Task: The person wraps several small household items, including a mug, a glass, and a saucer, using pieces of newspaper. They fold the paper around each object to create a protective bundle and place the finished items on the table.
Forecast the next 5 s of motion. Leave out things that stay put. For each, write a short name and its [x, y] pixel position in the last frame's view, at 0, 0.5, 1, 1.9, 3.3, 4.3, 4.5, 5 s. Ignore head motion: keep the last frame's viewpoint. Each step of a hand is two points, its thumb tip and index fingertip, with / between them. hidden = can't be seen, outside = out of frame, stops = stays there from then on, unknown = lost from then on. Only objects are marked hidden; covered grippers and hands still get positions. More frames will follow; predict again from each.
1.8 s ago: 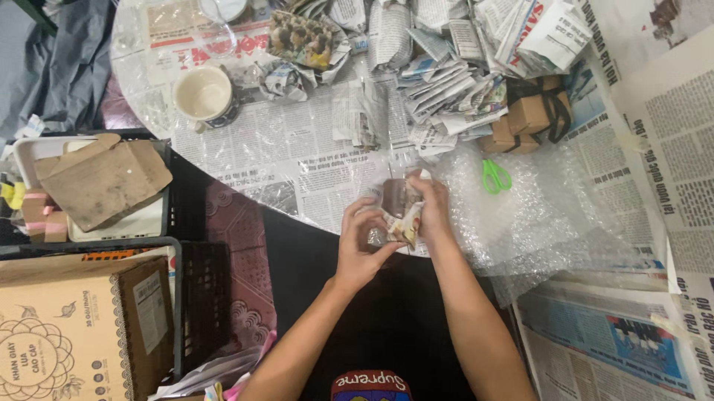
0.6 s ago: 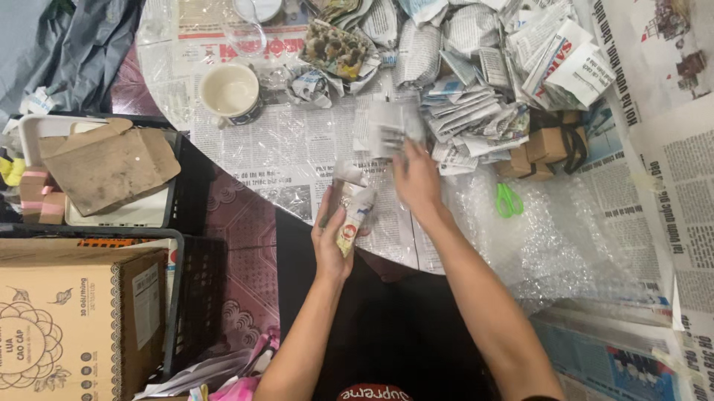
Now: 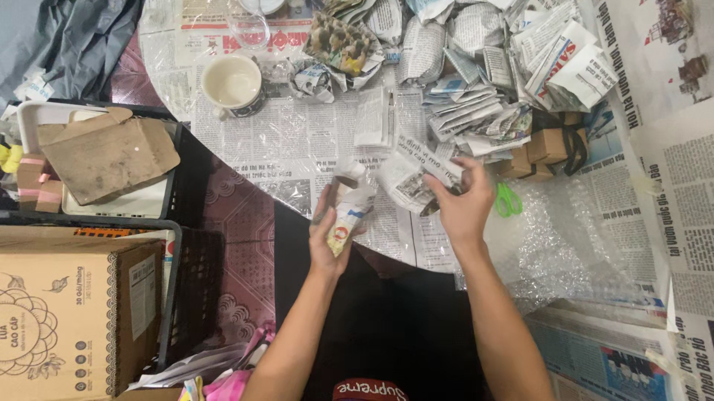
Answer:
small brown cup in newspaper wrapping: [346, 212] [369, 271] [356, 227] [378, 206] [359, 197] [361, 202] stops
newspaper piece with a colour photo: [418, 175] [424, 192] [406, 209] [413, 217] [365, 178] [367, 178] [366, 181] [368, 185]
left hand: [331, 211]/[330, 185] [342, 300]/[358, 259] [347, 256]/[339, 207] [394, 214]/[379, 188] [359, 224]/[328, 175] [354, 226]/[342, 208] [355, 231]/[354, 225] [361, 228]/[364, 221]
right hand: [427, 177]/[451, 160] [424, 206]/[439, 191] [424, 212]/[433, 207] [453, 233]/[450, 221] [356, 220]/[350, 192] [376, 214]/[352, 184] [378, 213]/[356, 188] [375, 216]/[359, 198]

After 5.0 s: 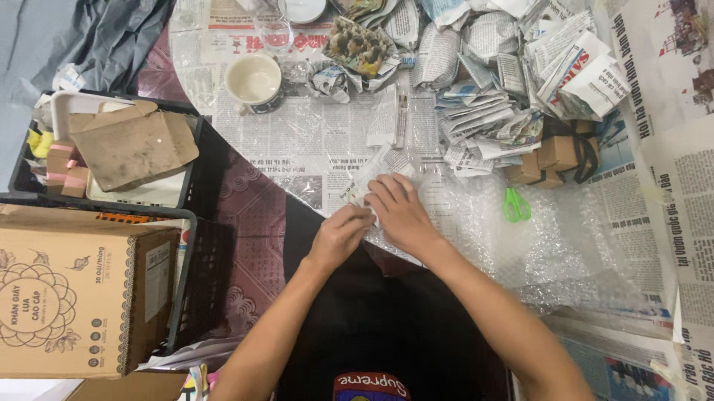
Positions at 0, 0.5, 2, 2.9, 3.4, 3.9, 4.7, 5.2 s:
small brown cup in newspaper wrapping: [375, 200] [377, 203] [385, 189] [396, 194] [387, 188] [386, 190] [387, 190] [386, 199]
newspaper piece with a colour photo: [378, 183] [376, 185] [377, 184] [391, 187] [385, 185] [386, 190] [387, 190] [386, 199]
left hand: [369, 225]/[371, 218] [371, 237]/[373, 223] [401, 223]/[394, 210] [415, 215]/[382, 186] [406, 206]/[370, 177] [401, 209]/[372, 171] [395, 211]/[371, 177] [405, 217]/[372, 172]
right hand: [383, 214]/[368, 195] [384, 217]/[369, 198] [393, 165]/[401, 166] [400, 167]/[400, 167] [382, 155]/[393, 163] [380, 161]/[374, 160] [374, 171]/[381, 164] [375, 166]/[384, 171]

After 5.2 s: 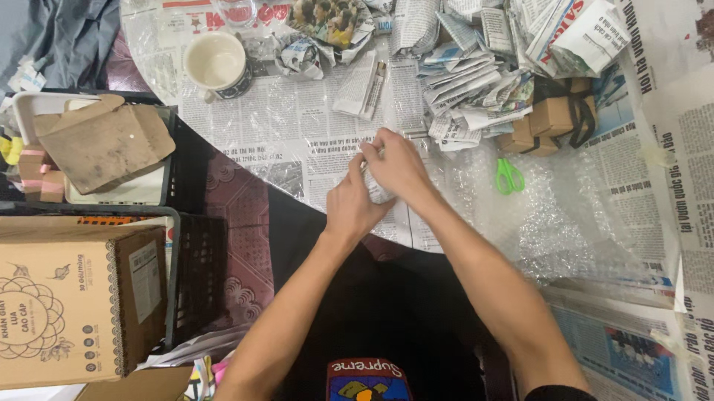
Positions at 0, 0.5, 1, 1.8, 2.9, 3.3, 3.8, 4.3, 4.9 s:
small brown cup in newspaper wrapping: [377, 182] [367, 200] [346, 199] [363, 219] [369, 234] [370, 240] [381, 248] [386, 245] [379, 226]
newspaper piece with a colour photo: [377, 182] [365, 204] [345, 204] [357, 223] [362, 240] [366, 247] [375, 252] [378, 249] [377, 233]
folded black-and-white newspaper piece: [360, 86] [364, 82] [373, 89] [355, 191] [354, 198] [362, 205] [347, 224] [390, 236] [376, 216]
left hand: [398, 199]/[360, 154] [383, 220]/[352, 173] [372, 212]/[346, 185] [387, 235]/[359, 190] [390, 254]/[371, 207] [395, 252]/[379, 211] [400, 269]/[373, 190] [399, 273]/[386, 216] [388, 262]/[377, 202]
right hand: [362, 148]/[373, 151] [373, 101]/[371, 89] [378, 102]/[392, 90] [371, 247]/[369, 219] [364, 270]/[370, 248] [372, 266]/[380, 255] [387, 239]/[372, 207] [392, 231]/[396, 221] [425, 208]/[397, 213]

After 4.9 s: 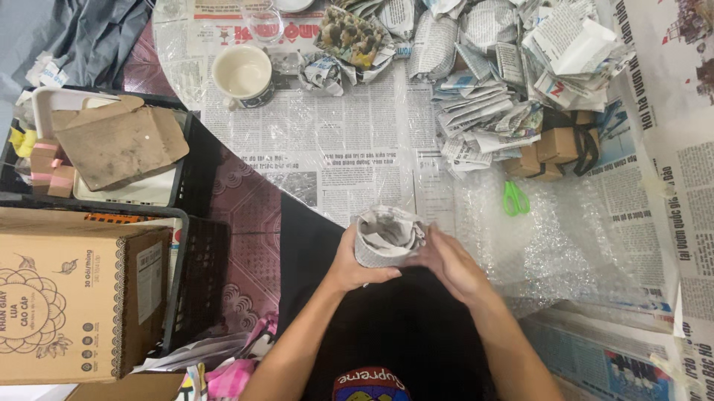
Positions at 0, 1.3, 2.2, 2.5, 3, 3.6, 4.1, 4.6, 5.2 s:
small brown cup in newspaper wrapping: [387, 238] [394, 248] [400, 184] [405, 142] [391, 158] [386, 164] [395, 193] [409, 178] [418, 124]
newspaper piece with a colour photo: [385, 245] [391, 250] [400, 184] [405, 142] [391, 158] [386, 164] [393, 194] [406, 180] [413, 127]
folded black-and-white newspaper piece: [390, 228] [412, 237] hidden hidden hidden hidden hidden hidden hidden
left hand: [396, 274]/[386, 215] [403, 281]/[402, 217] [407, 202]/[410, 168] [366, 116]/[400, 127] [351, 140]/[369, 145] [384, 173]/[381, 157] [402, 233]/[405, 214] [411, 220]/[415, 192] [413, 164]/[407, 136]
right hand: [433, 223]/[404, 227] [399, 270]/[404, 248] [420, 167]/[415, 156] [444, 128]/[428, 139] [422, 146]/[421, 142] [404, 148]/[398, 142] [395, 175]/[389, 170] [400, 170]/[402, 146] [414, 96]/[428, 63]

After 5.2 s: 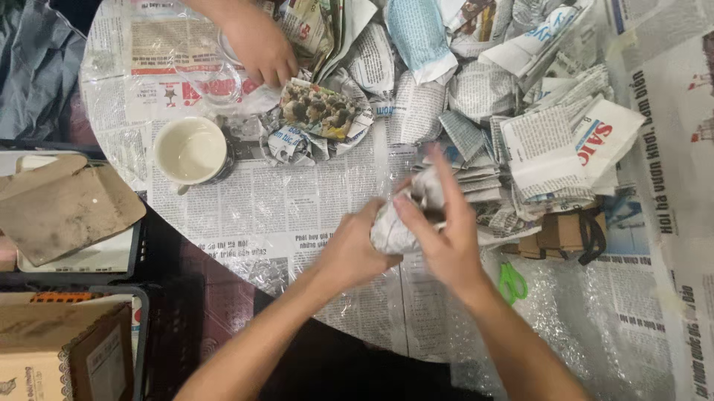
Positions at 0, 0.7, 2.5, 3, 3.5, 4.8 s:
small brown cup in newspaper wrapping: [407, 217] outside hidden hidden hidden hidden
newspaper piece with a colour photo: [402, 222] outside hidden hidden hidden hidden
clear drinking glass: [214, 78] [214, 78] hidden [207, 158] [386, 289] [392, 344]
newspaper sheet with red SAIGON masthead: [567, 147] [567, 147] [567, 147] [567, 147] [575, 169] [410, 380]
left hand: [402, 255]/[395, 215] [466, 26]/outside unknown
right hand: [401, 201]/[419, 154] outside [447, 179]/[447, 177] [482, 275]/[482, 268] [561, 216]/[560, 182] [455, 384]/[478, 359]

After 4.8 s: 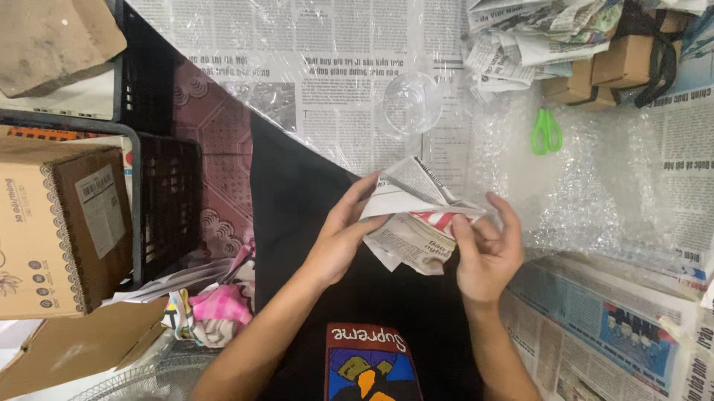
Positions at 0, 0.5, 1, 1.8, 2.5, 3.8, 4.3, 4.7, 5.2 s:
clear drinking glass: [412, 104] [412, 104] [412, 104] [412, 104] [412, 104] [412, 94] [430, 27] [411, 136] hidden
newspaper sheet with red SAIGON masthead: [413, 217] [399, 228] [411, 213] [446, 192] [406, 188] [412, 188] [408, 170] [424, 134] [424, 118]
left hand: [383, 219]/[382, 176] [398, 214]/[390, 187] [365, 213]/[372, 202] [341, 212]/[334, 150] [348, 217]/[356, 205] [370, 184]/[369, 153] [369, 160]/[368, 127] [368, 124]/[373, 79] [303, 185]/[337, 143]
right hand: [460, 221]/[488, 195] [426, 234]/[447, 223] [476, 231]/[487, 232] [526, 212]/[556, 209] [450, 217]/[457, 210] [417, 89]/[436, 54] [473, 36]/[474, 20] [426, 124]/[422, 99] [393, 136]/[397, 112]

